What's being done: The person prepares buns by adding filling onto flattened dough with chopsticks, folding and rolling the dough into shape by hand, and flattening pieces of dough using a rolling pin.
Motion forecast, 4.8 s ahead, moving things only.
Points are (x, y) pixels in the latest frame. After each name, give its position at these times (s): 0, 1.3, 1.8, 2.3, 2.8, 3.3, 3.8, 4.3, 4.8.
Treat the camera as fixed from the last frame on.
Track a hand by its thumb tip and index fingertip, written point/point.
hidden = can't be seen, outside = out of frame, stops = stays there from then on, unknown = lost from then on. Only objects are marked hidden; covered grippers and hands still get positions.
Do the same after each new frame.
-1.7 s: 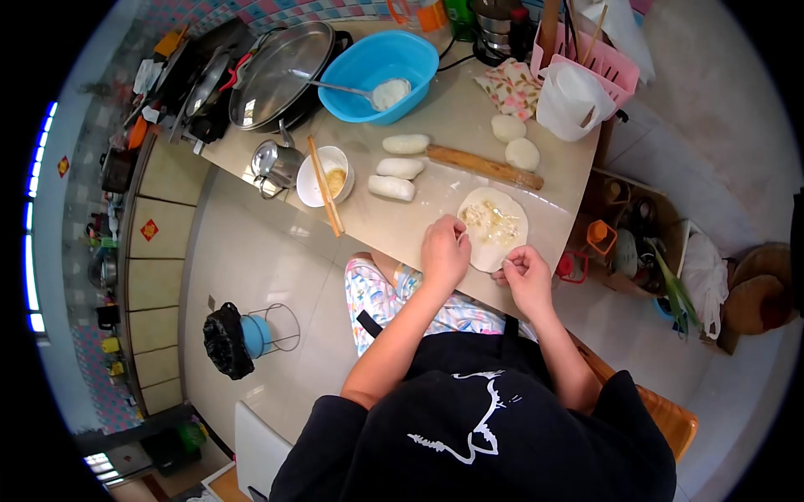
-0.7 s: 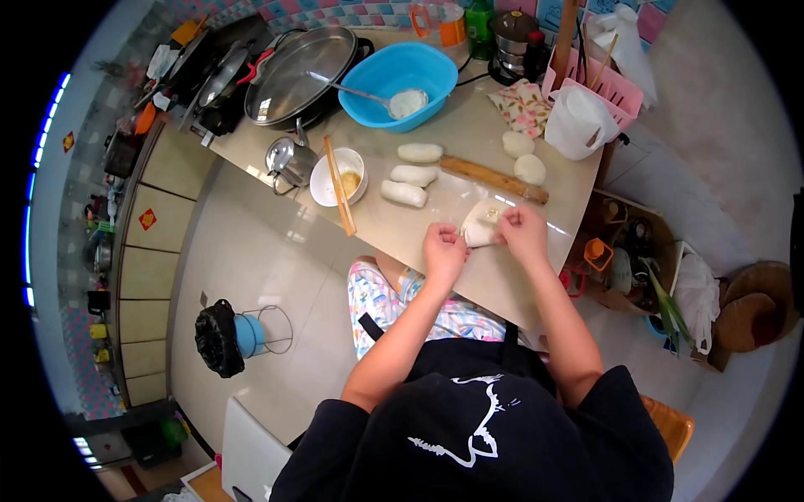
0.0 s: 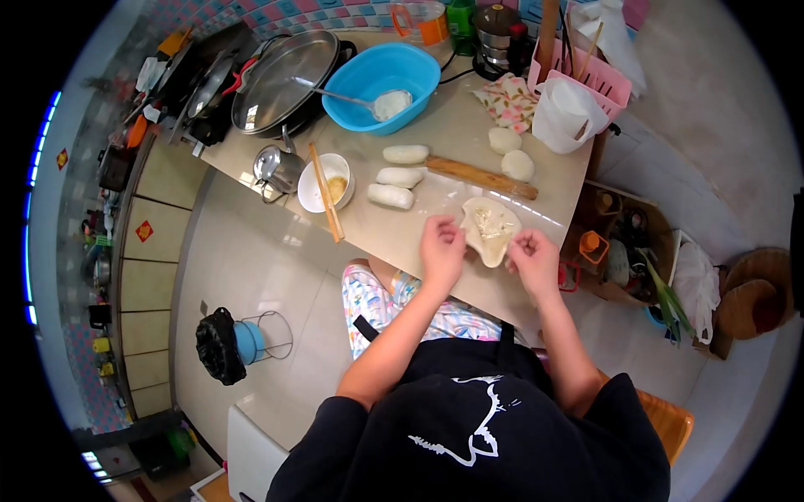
filled dough piece: (490, 228) (503, 227) (489, 238) (468, 248) (467, 247) stops
left hand: (466, 232)/(458, 220) (491, 212)/(495, 217) (458, 259)/(461, 259) (430, 262)/(424, 250) (454, 285)/(451, 278) (455, 262)/(451, 257) (457, 273)/(456, 262) (455, 259)/(452, 253) (447, 263)/(448, 252)
right hand: (508, 244)/(511, 242) (543, 250)/(543, 246) (527, 217)/(528, 205) (509, 259)/(507, 247) (503, 275)/(500, 260) (495, 271)/(498, 262) (489, 272)/(490, 264) (489, 265)/(487, 257) (489, 254)/(489, 248)

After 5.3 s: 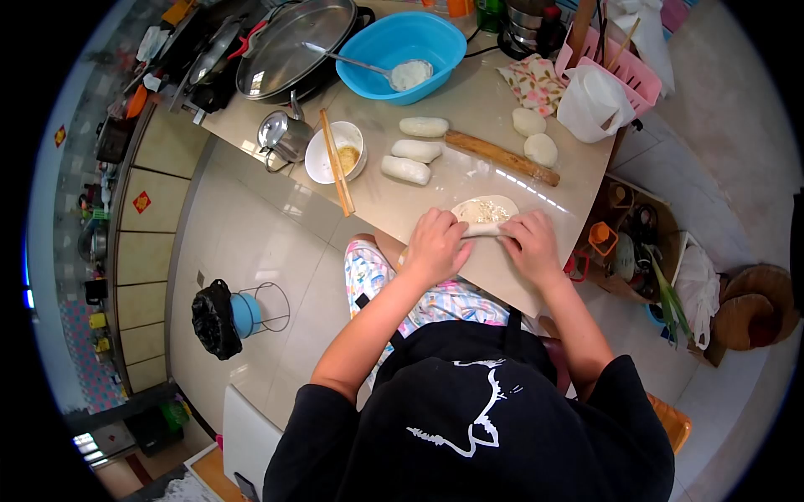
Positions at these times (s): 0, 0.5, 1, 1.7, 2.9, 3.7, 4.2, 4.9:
filled dough piece: (485, 220) (487, 210) (490, 212) (488, 220) (479, 213) (478, 212) (479, 215) (449, 221)
left hand: (467, 240)/(466, 230) (466, 212)/(465, 195) (467, 212)/(469, 199) (471, 230)/(477, 223) (470, 221)/(469, 203) (471, 215)/(474, 202) (463, 225)/(462, 209) (419, 206)/(434, 199)
right hand: (505, 237)/(506, 230) (509, 208)/(509, 195) (506, 208)/(503, 203) (502, 231)/(503, 222) (488, 221)/(488, 208) (486, 217)/(485, 206) (496, 225)/(495, 204) (480, 251)/(482, 224)

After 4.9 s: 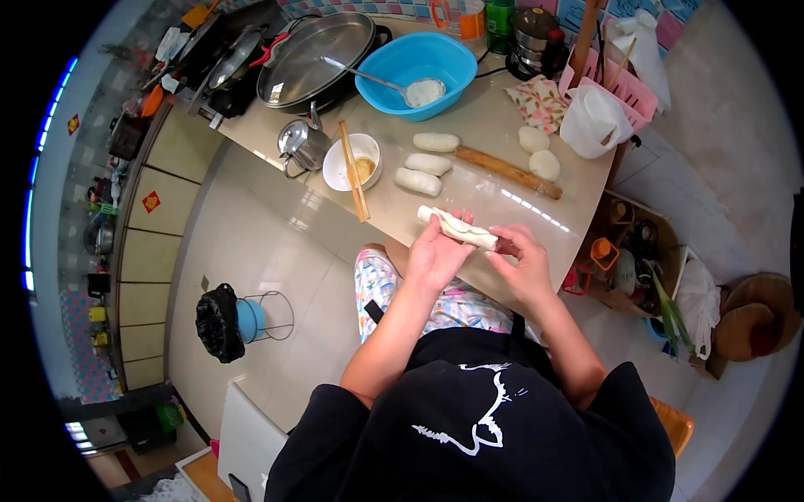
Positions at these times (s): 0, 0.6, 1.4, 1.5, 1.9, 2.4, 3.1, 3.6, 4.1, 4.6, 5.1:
filled dough piece: (459, 228) (449, 233) (462, 243) (463, 243) (463, 248) (461, 249) (469, 270) (469, 272) (459, 261) (459, 248) (463, 245)
left hand: (431, 215)/(445, 208) (465, 240)/(446, 210) (469, 262)/(467, 218) (469, 263)/(469, 218) (472, 258)/(471, 221) (473, 261)/(467, 222) (469, 282)/(482, 247) (471, 286)/(483, 256) (454, 260)/(465, 233) (459, 248)/(456, 230) (450, 240)/(461, 228)
right hand: (487, 257)/(490, 232) (488, 253)/(484, 244) (477, 247)/(473, 236) (475, 249)/(473, 238) (473, 256)/(478, 242) (479, 274)/(479, 263) (478, 251)/(469, 233) (468, 253)/(469, 245) (468, 277)/(466, 262) (472, 265)/(471, 261) (473, 258)/(475, 249)

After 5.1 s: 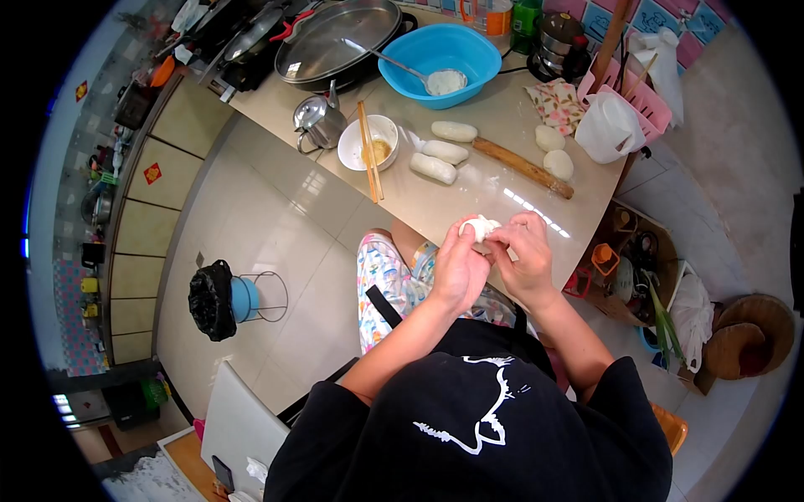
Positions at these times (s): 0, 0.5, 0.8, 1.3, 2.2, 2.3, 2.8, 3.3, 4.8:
filled dough piece: (480, 232) (483, 225) (482, 224) (479, 221) (471, 235) (467, 234) (477, 244) (458, 246) (455, 256)
left hand: (467, 226)/(478, 215) (455, 219)/(481, 208) (445, 216)/(480, 203) (461, 225)/(473, 207) (466, 235)/(463, 215) (460, 230)/(462, 215) (447, 224)/(464, 222) (458, 243)/(455, 213) (422, 226)/(458, 200)
right hand: (488, 246)/(492, 236) (489, 240)/(495, 226) (489, 238)/(495, 226) (478, 242)/(482, 223) (478, 258)/(493, 229) (477, 255)/(489, 232) (476, 257)/(488, 235) (468, 270)/(474, 247) (461, 262)/(460, 244)

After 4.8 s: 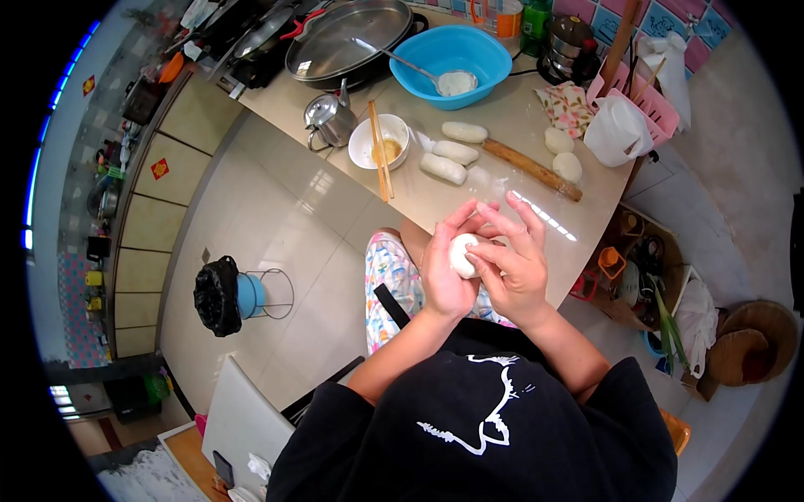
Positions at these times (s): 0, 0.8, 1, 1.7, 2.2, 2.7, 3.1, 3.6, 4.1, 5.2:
filled dough piece: (466, 255) (471, 230) (494, 226) (476, 235) (472, 235) (474, 237) (478, 239) (475, 245) stops
left hand: (434, 225)/(470, 200) (435, 216)/(471, 204) (446, 217)/(486, 212) (447, 227)/(478, 213) (437, 230)/(481, 213) (444, 227)/(480, 214) (453, 231)/(480, 213) (455, 242)/(481, 208) (455, 240)/(480, 205) (454, 239)/(481, 199)
right hand: (471, 261)/(471, 243) (483, 253)/(487, 219) (490, 245)/(499, 212) (481, 241)/(488, 225) (469, 240)/(470, 229) (484, 246)/(487, 229) (488, 250)/(491, 231) (489, 255)/(491, 243) (479, 256)/(480, 233) (494, 256)/(497, 244)

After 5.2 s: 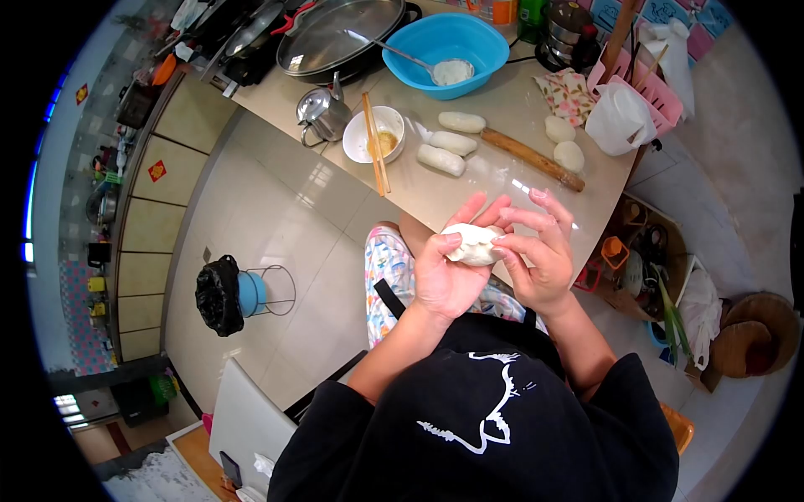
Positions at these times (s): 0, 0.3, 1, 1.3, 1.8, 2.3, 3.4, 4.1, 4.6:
filled dough piece: (474, 245) (477, 245) (488, 244) (493, 250) (491, 252) (502, 246) (498, 250) (496, 250) (498, 239)
left hand: (452, 236)/(480, 192) (459, 252)/(482, 181) (492, 232)/(497, 192) (493, 248)/(483, 178) (498, 261)/(489, 180) (501, 227)/(498, 191) (494, 219)/(501, 203) (487, 220)/(503, 211) (467, 208)/(497, 203)
right hand: (494, 253)/(497, 240) (492, 257)/(505, 227) (494, 265)/(496, 252) (513, 264)/(523, 236) (502, 258)/(504, 245) (516, 239)/(516, 221) (505, 255)/(507, 243) (505, 251)/(502, 237) (541, 260)/(545, 210)

